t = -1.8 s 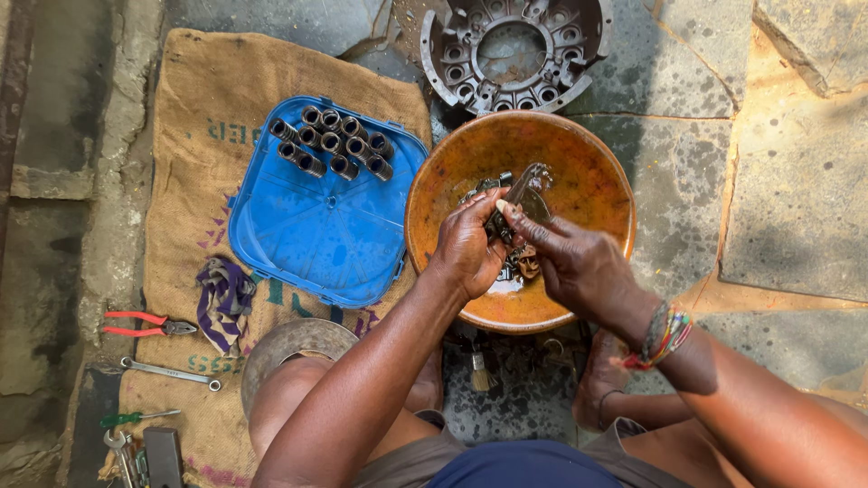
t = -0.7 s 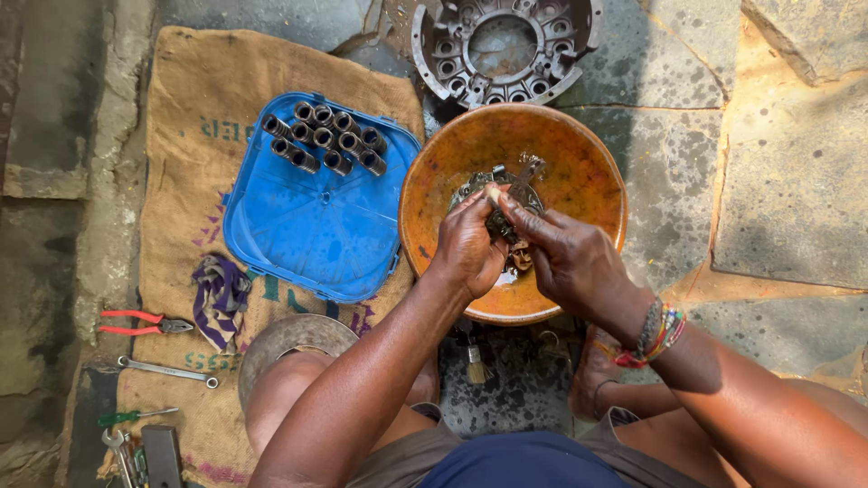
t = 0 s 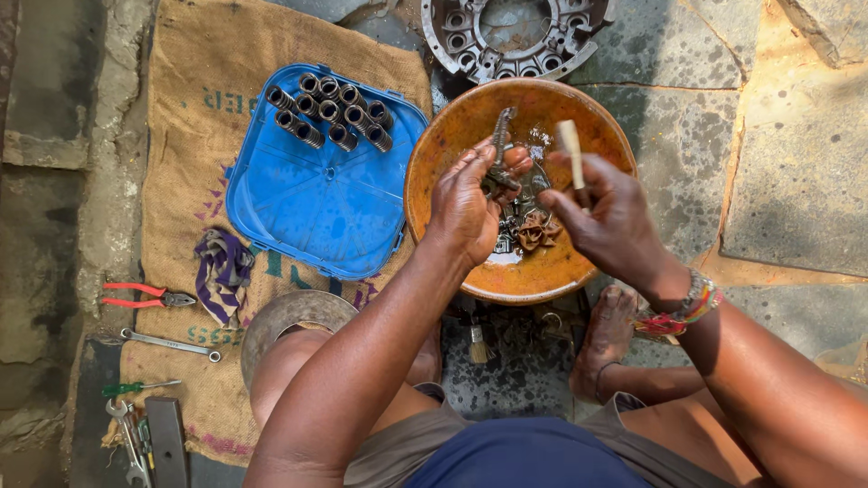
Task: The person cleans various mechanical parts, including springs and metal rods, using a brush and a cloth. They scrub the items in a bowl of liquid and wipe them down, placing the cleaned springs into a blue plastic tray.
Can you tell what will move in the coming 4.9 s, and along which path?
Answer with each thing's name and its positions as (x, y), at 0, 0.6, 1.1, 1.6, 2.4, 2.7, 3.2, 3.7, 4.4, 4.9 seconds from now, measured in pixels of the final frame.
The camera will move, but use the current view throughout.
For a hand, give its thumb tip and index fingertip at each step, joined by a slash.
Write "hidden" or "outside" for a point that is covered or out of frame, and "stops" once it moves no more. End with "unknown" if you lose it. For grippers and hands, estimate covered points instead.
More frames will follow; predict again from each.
dark metal lever with pivot bolt: (499, 156) (478, 151) (473, 130) (475, 130) (497, 159) (520, 161) (531, 151) (524, 150) stops
cream toothbrush: (575, 165) (562, 174) (500, 243) (503, 254) stops
small brown rag: (537, 230) (537, 230) hidden hidden (541, 179) (484, 195) (487, 198) (555, 171) (576, 153) (573, 154)
left hand: (485, 151)/(501, 136) (463, 135)/(484, 135) (476, 121)/(485, 117) (488, 131)/(488, 131) (496, 146)/(503, 146) (521, 145)/(528, 143) (537, 146)/(546, 137) (525, 159)/(524, 142) (514, 155)/(515, 144) (513, 155)/(512, 152)
right hand: (552, 194)/(555, 160) (572, 194)/(574, 192) (528, 232)/(534, 217) (530, 206)/(531, 195) (594, 137)/(571, 134) (555, 161)/(534, 159) (549, 168)/(541, 150) (548, 158)/(545, 154) (553, 148)/(548, 147) (555, 147)/(555, 148)

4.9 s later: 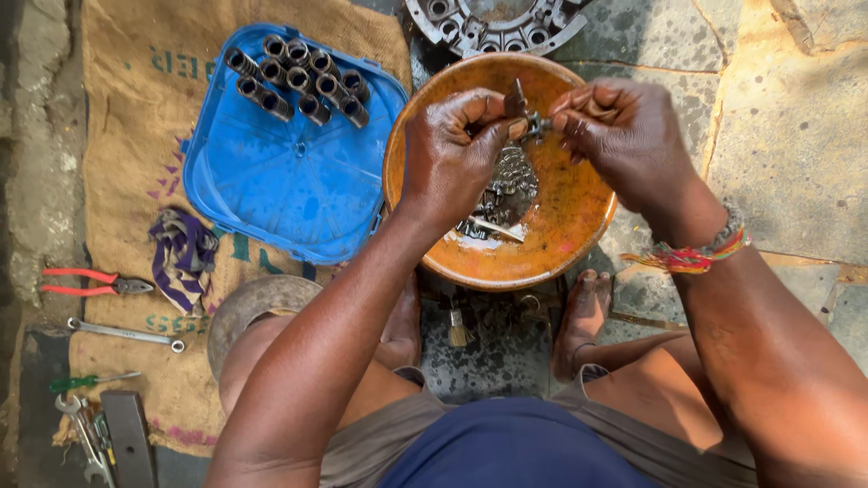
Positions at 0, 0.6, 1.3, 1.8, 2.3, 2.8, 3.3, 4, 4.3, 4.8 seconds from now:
dark metal lever with pivot bolt: (522, 115) (525, 121) (523, 119) (523, 122) (519, 116) (520, 120) (519, 121) (520, 121) (518, 134) (515, 121)
small brown rag: (597, 115) (595, 119) (604, 121) (598, 124) (604, 113) (606, 115) (606, 115) (608, 111) (601, 136) (603, 116)
left hand: (513, 123)/(513, 119) (521, 133)/(523, 122) (518, 131)/(521, 119) (519, 132)/(518, 127) (510, 121)/(518, 115) (519, 130)/(517, 124) (514, 131)/(511, 131) (516, 138)/(509, 138) (516, 142)/(511, 141) (512, 133)/(508, 136)
right hand: (557, 116)/(556, 117) (554, 125)/(550, 122) (557, 129)/(553, 127) (557, 120)/(556, 120) (564, 118)/(560, 107) (561, 119)/(560, 113) (567, 101)/(563, 105) (561, 123)/(560, 132) (565, 115)/(565, 124) (564, 110)/(558, 116)

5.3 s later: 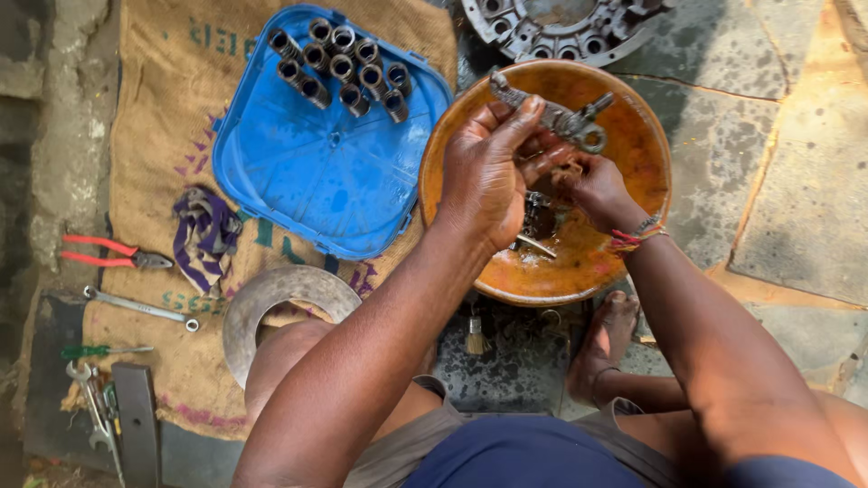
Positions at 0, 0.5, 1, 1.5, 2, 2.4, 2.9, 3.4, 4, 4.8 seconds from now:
dark metal lever with pivot bolt: (552, 115) (540, 116) (550, 121) (581, 135) (600, 151) (600, 151) (601, 147) (595, 148) (577, 146) (585, 146)
small brown rag: (567, 169) (580, 170) (595, 171) (668, 142) (664, 161) (676, 157) (726, 143) (684, 152) (694, 107) (620, 154)
left hand: (530, 106)/(532, 105) (516, 100)/(523, 116) (555, 114)/(546, 116) (593, 128)/(573, 138) (604, 150)/(583, 160) (607, 150)/(584, 164) (603, 145)/(585, 156) (599, 145)/(584, 151) (585, 142)/(564, 152) (591, 143)/(565, 156)
right hand: (555, 178)/(562, 162) (544, 169)/(540, 157) (614, 147)/(594, 137) (665, 155)/(657, 129) (644, 159)/(632, 146) (660, 155)/(647, 147) (699, 120)/(691, 110) (626, 146)/(621, 142) (670, 146)/(685, 84) (598, 182)/(596, 142)

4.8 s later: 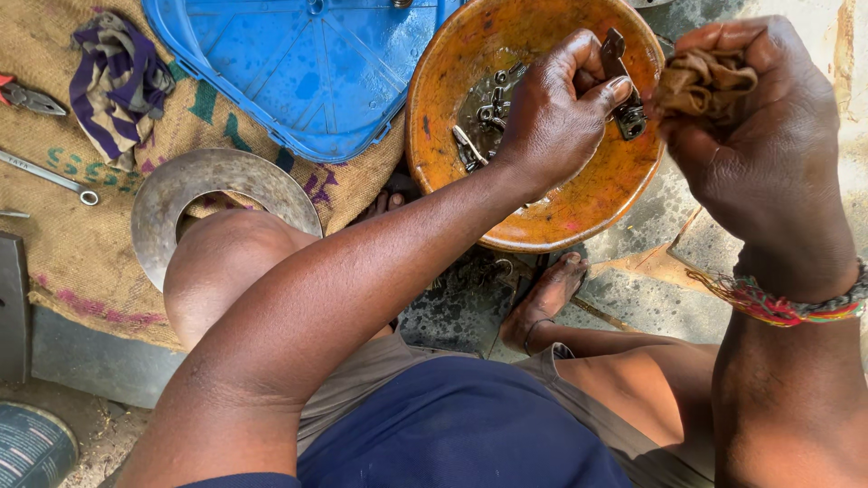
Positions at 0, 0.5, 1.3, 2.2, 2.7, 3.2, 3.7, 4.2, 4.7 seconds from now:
dark metal lever with pivot bolt: (621, 84) (622, 86) (623, 98) (612, 85) (622, 74) (620, 57) (614, 59) (597, 49) (608, 69)
small brown rag: (703, 85) (699, 103) (710, 99) (699, 114) (722, 112) (725, 113) (687, 112) (563, 186) (534, 184)
left hand: (627, 84)/(598, 91) (629, 83)/(599, 90) (626, 86)/(601, 96) (622, 65)/(618, 53) (630, 47)/(620, 54) (611, 24)/(608, 20) (627, 34)/(615, 35) (600, 15)/(588, 27) (613, 42)/(604, 44)
right hand: (661, 116)/(682, 65) (676, 107)/(679, 97) (665, 87)/(663, 72) (652, 102)/(653, 95) (683, 86)/(686, 85) (691, 85)/(688, 83) (657, 100)/(669, 72) (559, 196)/(563, 174) (624, 117)/(628, 72)

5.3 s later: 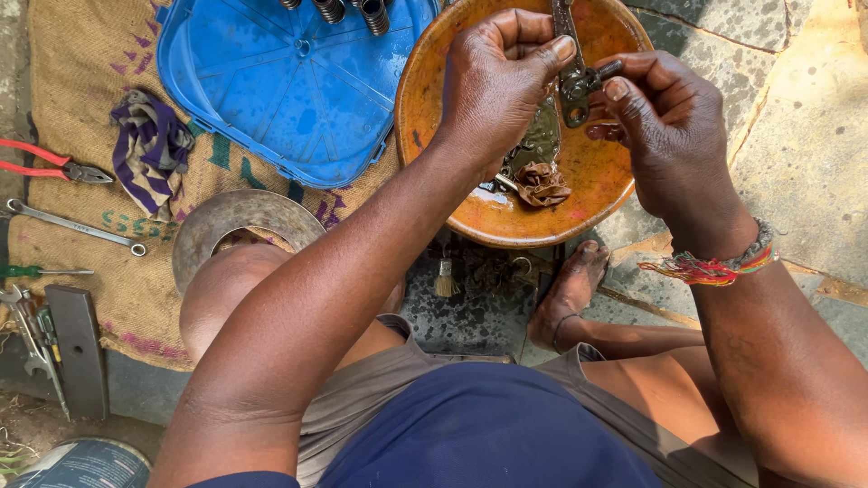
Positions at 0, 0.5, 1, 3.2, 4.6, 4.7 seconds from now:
dark metal lever with pivot bolt: (570, 65) (582, 65) (573, 70) hidden (686, 80) (691, 84)
small dark sandpaper piece: hidden hidden hidden outside (646, 119) (639, 123)
left hand: (567, 41)/(564, 40) (565, 51)/(573, 37) (579, 65)/(568, 40) outside (644, 104)/(636, 99) (641, 94)/(631, 92)
right hand: (613, 88)/(603, 71) (619, 80)/(611, 69) (585, 127)/(606, 78) (376, 72)/(383, 69) (659, 129)/(672, 109) (660, 128)/(671, 111)

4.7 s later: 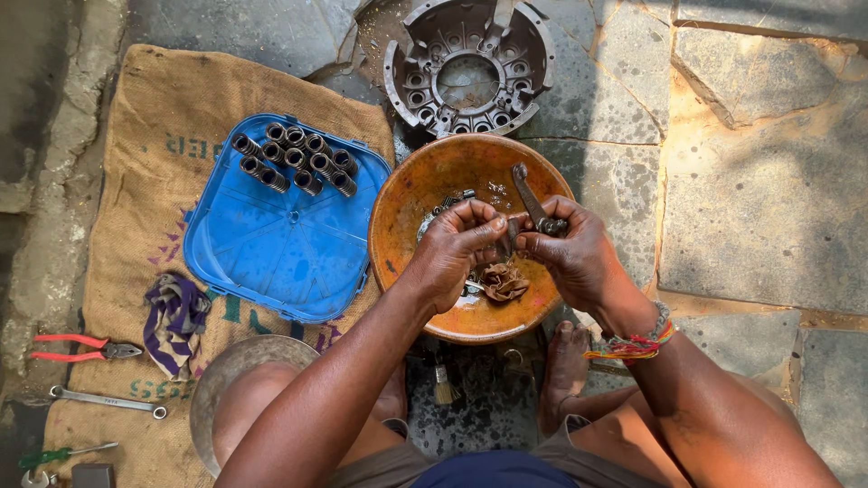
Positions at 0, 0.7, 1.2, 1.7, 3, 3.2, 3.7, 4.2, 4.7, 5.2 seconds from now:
dark metal lever with pivot bolt: (533, 206) (514, 214) (441, 178) (445, 189) (499, 208) (501, 213) (501, 222) (500, 221) (502, 218) (489, 235)
small dark sandpaper piece: (507, 240) (516, 259) (528, 267) hidden (511, 200) (502, 220) (501, 229) (493, 234) (487, 235) hidden
left hand: (498, 221)/(492, 220) (511, 205)/(507, 206) (435, 160)/(441, 153) (458, 209)/(432, 166) (504, 241)/(502, 191) (505, 245)/(505, 194) (506, 248)/(504, 203) (506, 249)/(504, 202) (501, 252)/(500, 203) (484, 251)/(462, 187)
right hand: (523, 240)/(528, 225) (514, 256)/(518, 231) (533, 257)/(527, 259) (504, 232)/(512, 247) (513, 204)/(517, 190) (509, 224)/(505, 217) (503, 230)/(506, 228) (498, 235)/(494, 231) stops

